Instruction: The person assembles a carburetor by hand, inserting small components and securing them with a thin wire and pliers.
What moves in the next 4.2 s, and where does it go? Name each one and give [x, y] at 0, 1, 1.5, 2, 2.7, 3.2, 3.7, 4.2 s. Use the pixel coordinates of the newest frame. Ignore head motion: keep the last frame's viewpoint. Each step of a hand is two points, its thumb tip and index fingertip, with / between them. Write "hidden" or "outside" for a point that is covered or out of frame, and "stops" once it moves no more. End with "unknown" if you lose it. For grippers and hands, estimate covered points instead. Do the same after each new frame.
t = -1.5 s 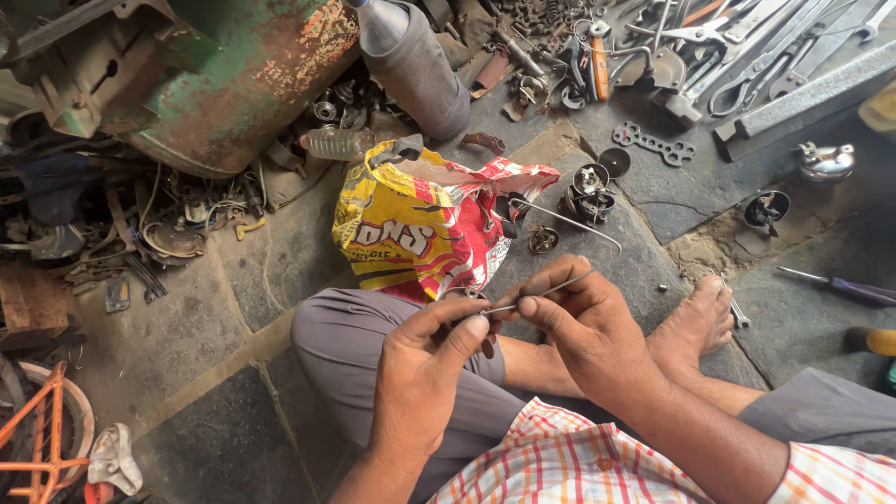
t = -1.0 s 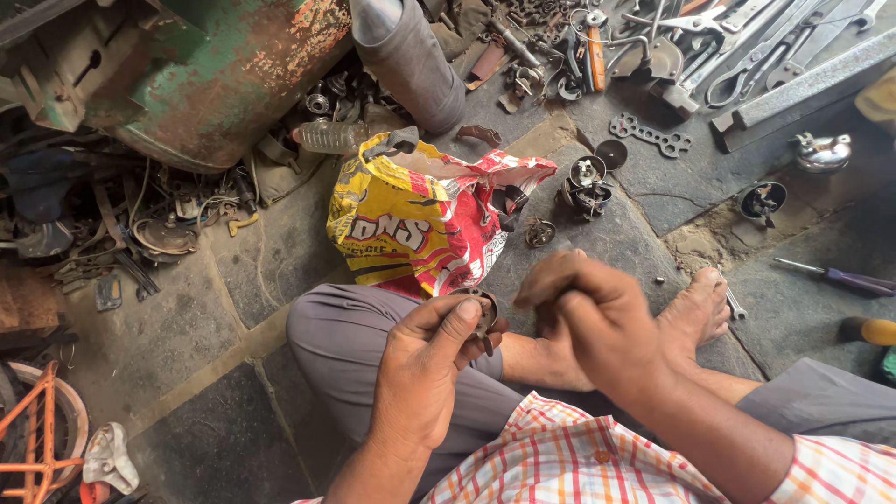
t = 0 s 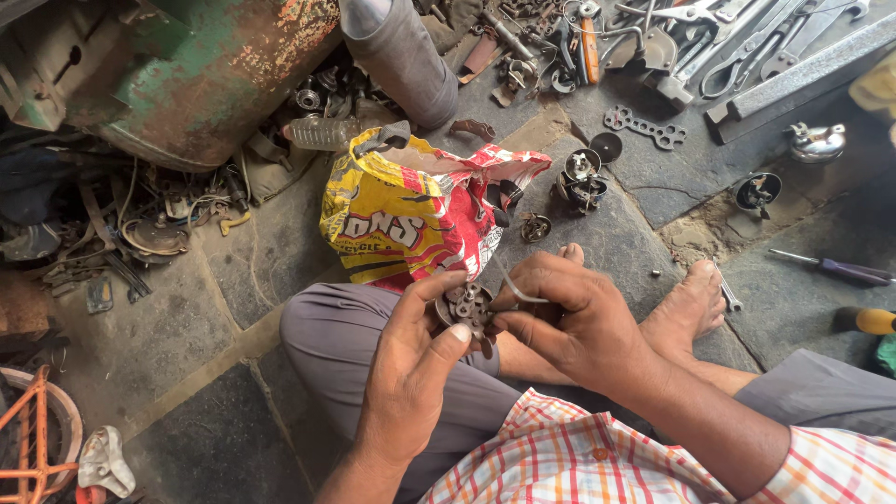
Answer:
round metal bell-like mechanism housing: [468, 308] [479, 331] [493, 353] [518, 371] [518, 385] [523, 389] stops
thin bent wire: [518, 293] [461, 375] [495, 375] [542, 408] [549, 385] [550, 423] [557, 393] [583, 376]
left hand: [463, 329]/[467, 277] [464, 329]/[481, 301] [495, 392]/[496, 324] [519, 408]/[528, 344] [517, 408]/[531, 366] [521, 408]/[548, 374] [521, 406]/[546, 375] [523, 408]/[537, 364]
right hand: [502, 324]/[507, 305] [509, 373]/[503, 350] [526, 382]/[518, 361] [546, 402]/[544, 385] [544, 410]/[547, 398] [550, 418]/[550, 402] [549, 415]/[548, 400] [554, 413]/[556, 401]

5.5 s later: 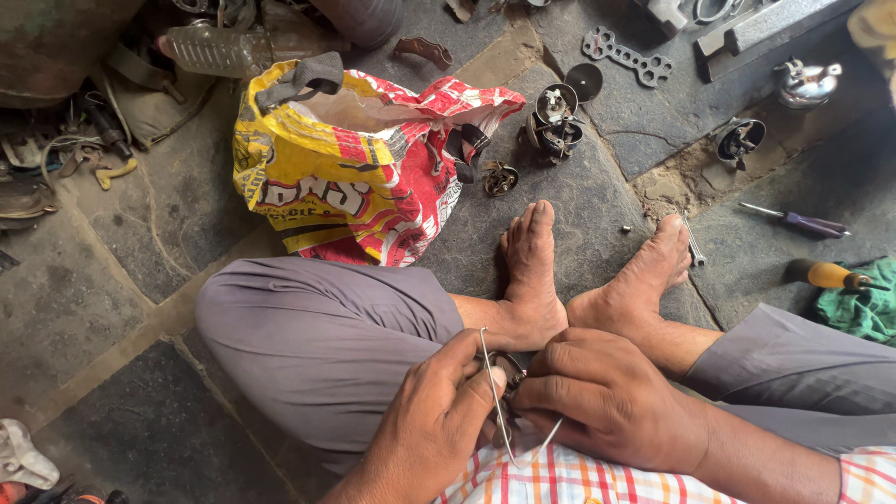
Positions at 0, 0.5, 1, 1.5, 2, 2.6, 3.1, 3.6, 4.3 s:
thin bent wire: [507, 445] [502, 474] [514, 476] [520, 484] [519, 482] [504, 461] [535, 448] [660, 256] [621, 283]
left hand: [493, 374]/[503, 359] [495, 378]/[503, 358] [497, 376]/[501, 355] [500, 379]/[509, 356] [502, 379]/[512, 361] [504, 377]/[508, 345] [500, 373]/[507, 339] [490, 368]/[522, 345] [485, 354]/[517, 335]
right hand: [528, 429]/[521, 397] [559, 444]/[520, 400] [547, 436]/[520, 398] [546, 441]/[522, 405] [544, 434]/[523, 393] [545, 432]/[515, 390] [542, 424]/[536, 398] [588, 336]/[590, 323] [569, 366]/[559, 357]

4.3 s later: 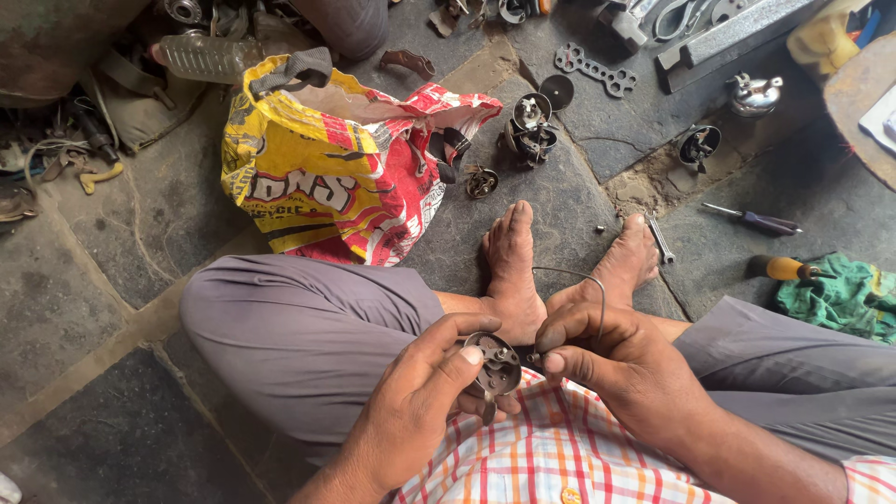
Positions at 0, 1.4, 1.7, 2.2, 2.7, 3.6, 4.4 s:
round metal bell-like mechanism housing: [491, 364] [505, 355] [505, 356] [518, 358] [526, 370] [525, 373] [513, 326]
thin bent wire: [598, 283] [488, 414] [488, 453] [515, 412] [567, 410] [608, 299] [556, 299]
left hand: [470, 351]/[501, 333] [501, 361]/[505, 332] [505, 360]/[513, 340] [506, 365]/[514, 330] [508, 363]/[526, 335] [539, 398]/[549, 369] [528, 340]/[535, 331]
right hand: [551, 363]/[542, 356] [539, 412]/[524, 371] [551, 431]/[516, 379] [540, 408]/[536, 373] [557, 393]/[564, 374] [573, 374]/[568, 375] [551, 343]/[546, 328]

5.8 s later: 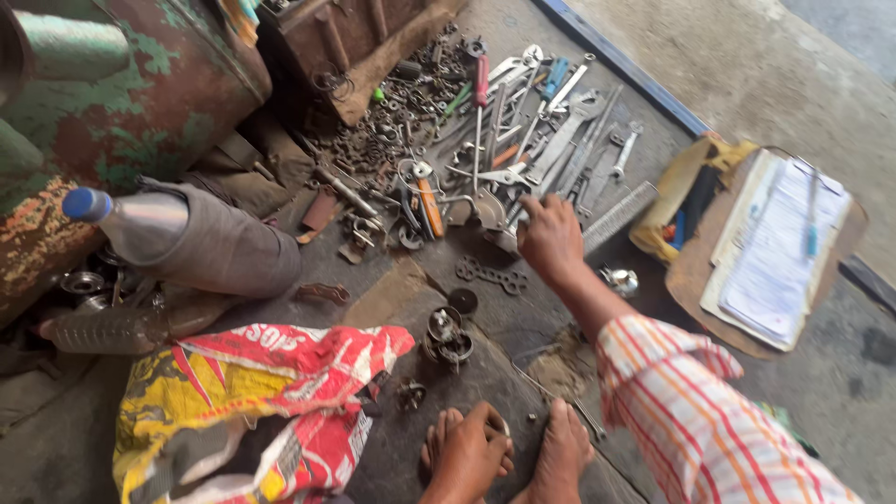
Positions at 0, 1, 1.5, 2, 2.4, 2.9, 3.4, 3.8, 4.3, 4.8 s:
steel pliers: [512, 176] [557, 257] outside outside outside outside outside outside outside outside
tiny metal spring: hidden hidden [552, 482] outside outside hidden hidden hidden hidden hidden
left hand: [504, 443]/[493, 434] [505, 407]/[507, 400] [519, 465]/[524, 453] outside/[517, 499] outside/[516, 501] outside outside outside outside [500, 489]/[507, 478]
right hand: [520, 224]/[522, 201] [578, 281]/[583, 259] outside/[613, 496] outside/[583, 479] outside/[574, 501] outside outside outside outside outside

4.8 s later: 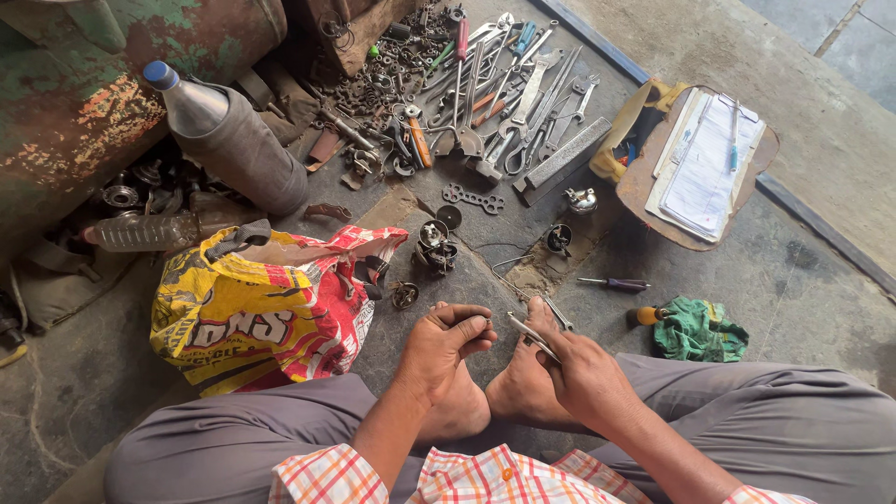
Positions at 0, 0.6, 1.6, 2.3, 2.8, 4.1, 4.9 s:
steel pliers: [536, 339] [532, 342] [538, 345] [540, 347] [532, 348] [485, 361] [485, 361]
left hand: [479, 320]/[485, 314] [493, 331]/[496, 323] [500, 333]/[498, 335] [495, 340]/[500, 337] [479, 326]/[483, 320] [489, 331]/[482, 313] [494, 326]/[488, 314]
right hand: [546, 363]/[536, 334] [550, 359]/[549, 332] [550, 364]/[561, 356] [553, 360]/[568, 356] [552, 363]/[555, 352] [514, 365]/[508, 352] [519, 352]/[508, 343]

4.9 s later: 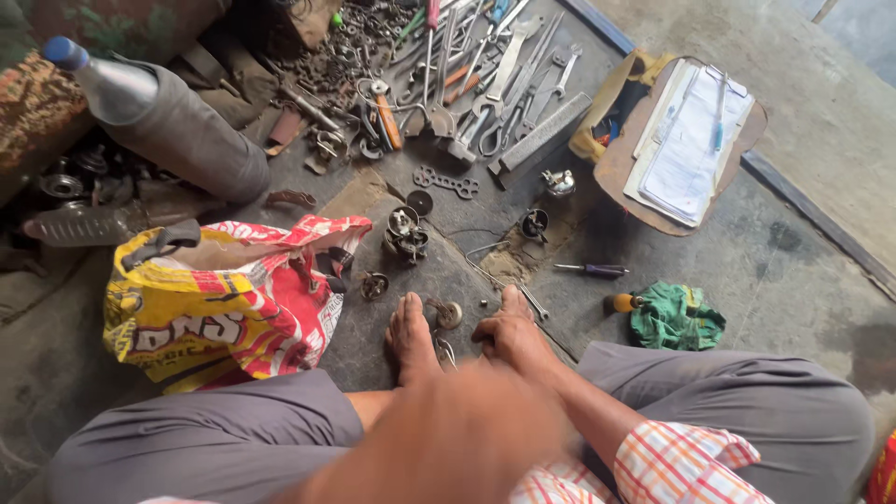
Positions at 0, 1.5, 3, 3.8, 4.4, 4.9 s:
round metal bell-like mechanism housing: [448, 315] [436, 335] [458, 381] [467, 379] stops
left hand: [457, 321]/[452, 307] [465, 358]/[451, 312] [475, 415]/[485, 372] [449, 362]/[484, 354] [457, 367]/[487, 360] [466, 371]/[492, 359]
right hand: [488, 342]/[478, 334] [472, 349]/[474, 341] [470, 388]/[471, 364] [526, 386]/[513, 366] [508, 389]/[501, 384] [495, 410]/[495, 392]

